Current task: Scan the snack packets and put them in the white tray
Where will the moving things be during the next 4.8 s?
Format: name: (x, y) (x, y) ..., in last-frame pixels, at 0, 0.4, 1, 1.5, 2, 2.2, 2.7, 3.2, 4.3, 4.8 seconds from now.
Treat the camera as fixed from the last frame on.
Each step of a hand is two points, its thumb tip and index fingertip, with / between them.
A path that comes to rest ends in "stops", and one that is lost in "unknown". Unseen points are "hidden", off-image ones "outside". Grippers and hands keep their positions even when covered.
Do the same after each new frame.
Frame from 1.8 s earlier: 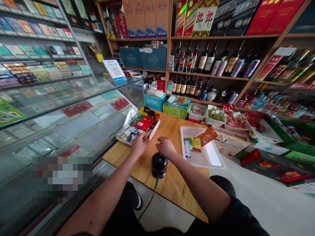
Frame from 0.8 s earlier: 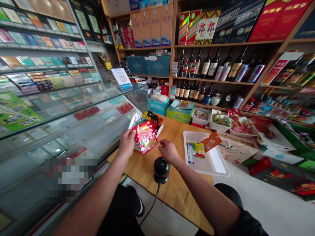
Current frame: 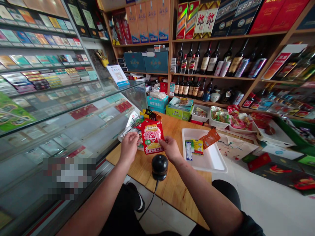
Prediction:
red snack packet with pink print: (153, 137) (156, 133) (149, 137) (154, 136) (158, 140) (158, 141) (159, 140) (166, 135) (216, 147) (215, 146)
left hand: (140, 134)/(138, 135) (156, 146)/(154, 138) (150, 140)/(150, 136) (150, 139)/(150, 137) (152, 140)/(151, 142) (152, 142)/(151, 145) (154, 140)/(152, 143) unknown
right hand: (159, 140)/(161, 142) (160, 140)/(160, 142) (164, 142)/(162, 138) (167, 144)/(164, 144) (167, 148)/(164, 148) (167, 150)/(165, 149) (169, 148)/(166, 148) (178, 144)/(177, 141) (220, 150)/(217, 154) (221, 149)/(221, 152)

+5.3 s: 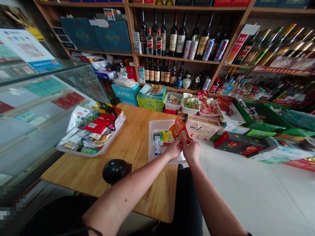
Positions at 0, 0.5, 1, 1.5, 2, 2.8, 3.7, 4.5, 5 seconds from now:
clear and white snack packet: hidden hidden hidden hidden hidden (100, 142) (87, 148) (89, 152) (102, 147)
right hand: (186, 141)/(186, 143) (185, 144)/(191, 141) (162, 175)/(161, 174) (144, 193)/(145, 195) (144, 196)/(145, 199) (145, 194)/(145, 197) (111, 150)/(113, 146) (95, 156)/(103, 155) (111, 152)/(114, 154)

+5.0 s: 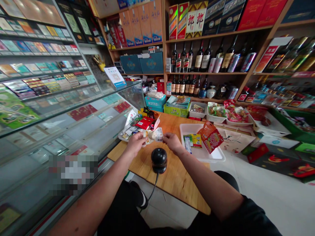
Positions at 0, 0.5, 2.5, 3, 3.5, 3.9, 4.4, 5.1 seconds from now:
clear and white snack packet: (153, 136) (155, 139) (193, 137) stops
green and white snack stick: hidden hidden hidden hidden (136, 140) (135, 141) (133, 137) (145, 130)
left hand: (149, 138)/(148, 136) (152, 139)/(151, 139) (191, 136)/(190, 133) (171, 135)/(171, 135) unknown

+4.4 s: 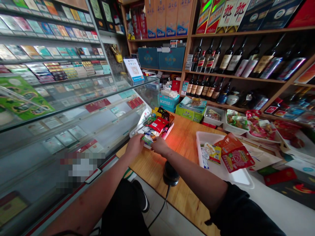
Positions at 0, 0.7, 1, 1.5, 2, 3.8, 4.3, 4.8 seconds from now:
green and white snack stick: (148, 141) (166, 138) (180, 140) (183, 147) (182, 151) (210, 152) (211, 163) (220, 173)
left hand: (143, 140)/(145, 136) (161, 137)/(161, 136) (174, 139)/(174, 137) (178, 146)/(178, 145) (175, 149)/(177, 148) (210, 149)/(212, 147) (196, 147)/(196, 147) (149, 142)/(149, 142)

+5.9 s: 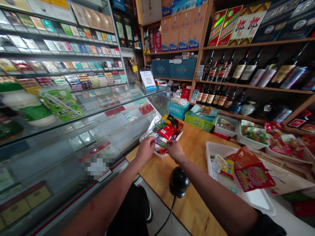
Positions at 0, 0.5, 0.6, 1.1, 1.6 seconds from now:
purple and green snack stick: (161, 142) (179, 144) (181, 145) (186, 154) (186, 158)
left hand: (154, 143)/(157, 140) (172, 146)/(172, 142) (174, 146)/(174, 143) (182, 154)/(183, 151) (180, 157)/(182, 155)
right hand: (164, 148)/(165, 145) (185, 152)/(183, 145) (187, 153)/(186, 145) (193, 159)/(194, 157) (193, 164)/(191, 162)

